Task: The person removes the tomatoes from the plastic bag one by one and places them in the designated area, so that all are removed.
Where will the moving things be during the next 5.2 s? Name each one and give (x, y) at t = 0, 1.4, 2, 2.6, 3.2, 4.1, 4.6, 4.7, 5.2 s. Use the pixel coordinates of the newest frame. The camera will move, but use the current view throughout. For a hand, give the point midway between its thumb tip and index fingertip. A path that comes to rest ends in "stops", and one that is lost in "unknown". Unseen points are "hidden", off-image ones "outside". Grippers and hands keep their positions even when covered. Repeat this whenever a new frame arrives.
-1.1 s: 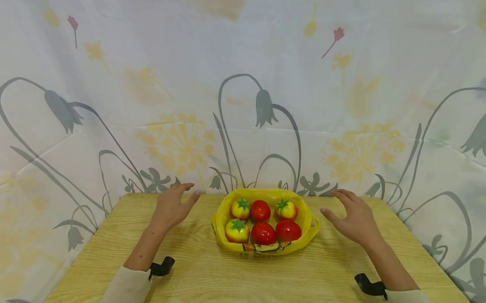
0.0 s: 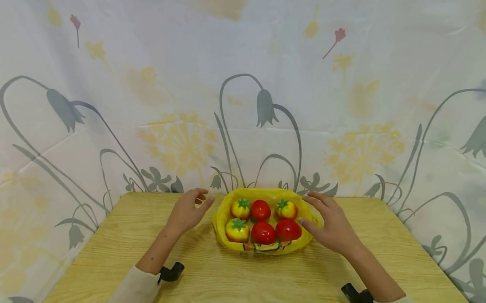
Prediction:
left hand: (214, 194) (224, 203) (225, 207) (227, 210) stops
right hand: (303, 209) (284, 219) (283, 223) (282, 226) stops

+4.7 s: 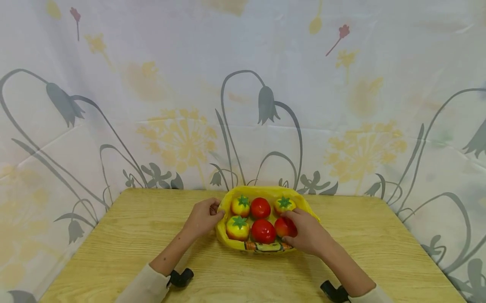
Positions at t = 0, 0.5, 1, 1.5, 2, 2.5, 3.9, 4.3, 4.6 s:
red toy tomato: (286, 226) (286, 224) (288, 221) (291, 215) (296, 211) (306, 205) (321, 198) (323, 198) (325, 198)
right hand: (284, 228) (284, 225) (286, 220) (290, 215) (294, 211) (304, 204) (318, 199) (322, 198) (323, 198)

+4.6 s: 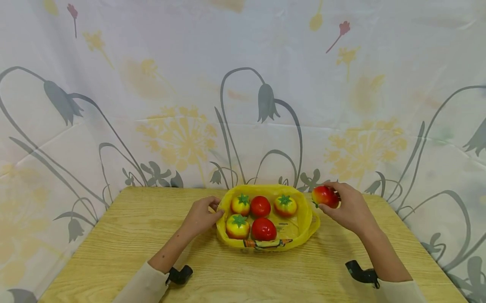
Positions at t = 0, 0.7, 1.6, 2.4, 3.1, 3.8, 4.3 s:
red toy tomato: (325, 196) (328, 198) (328, 200) (329, 203) stops
right hand: (323, 196) (324, 197) (325, 201) (326, 203) stops

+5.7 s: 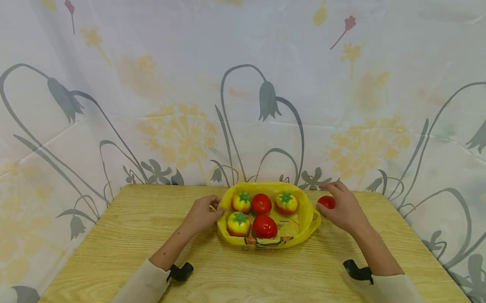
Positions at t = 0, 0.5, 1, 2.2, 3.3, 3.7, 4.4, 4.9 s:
right hand: (320, 196) (312, 197) (299, 201) (279, 214) (262, 220) (259, 222) (259, 224) (261, 226)

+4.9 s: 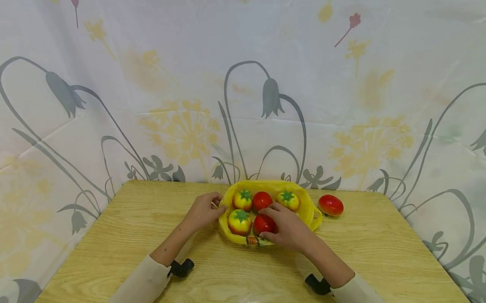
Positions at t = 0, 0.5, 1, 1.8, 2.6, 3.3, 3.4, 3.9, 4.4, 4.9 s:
red toy tomato: (265, 225) (266, 224) (269, 221) (277, 212) (291, 202) (304, 197) (306, 197) (315, 194) (322, 193) (329, 192)
right hand: (262, 224) (262, 223) (264, 220) (272, 212) (287, 203) (301, 197) (302, 196) (311, 193) (320, 192) (325, 191)

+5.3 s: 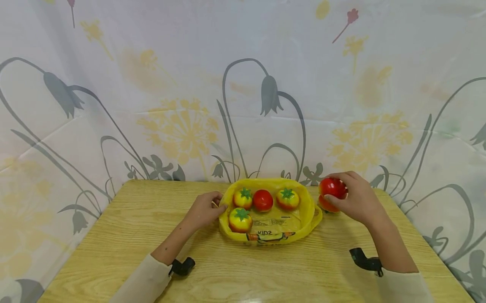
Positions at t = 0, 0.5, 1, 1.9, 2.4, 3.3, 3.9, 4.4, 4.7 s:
red toy tomato: (333, 189) (340, 188) (346, 187) (351, 188) (353, 190) (355, 194) (355, 197) stops
right hand: (328, 188) (336, 186) (341, 186) (346, 187) (348, 189) (352, 192) (352, 195) (352, 198) (351, 199)

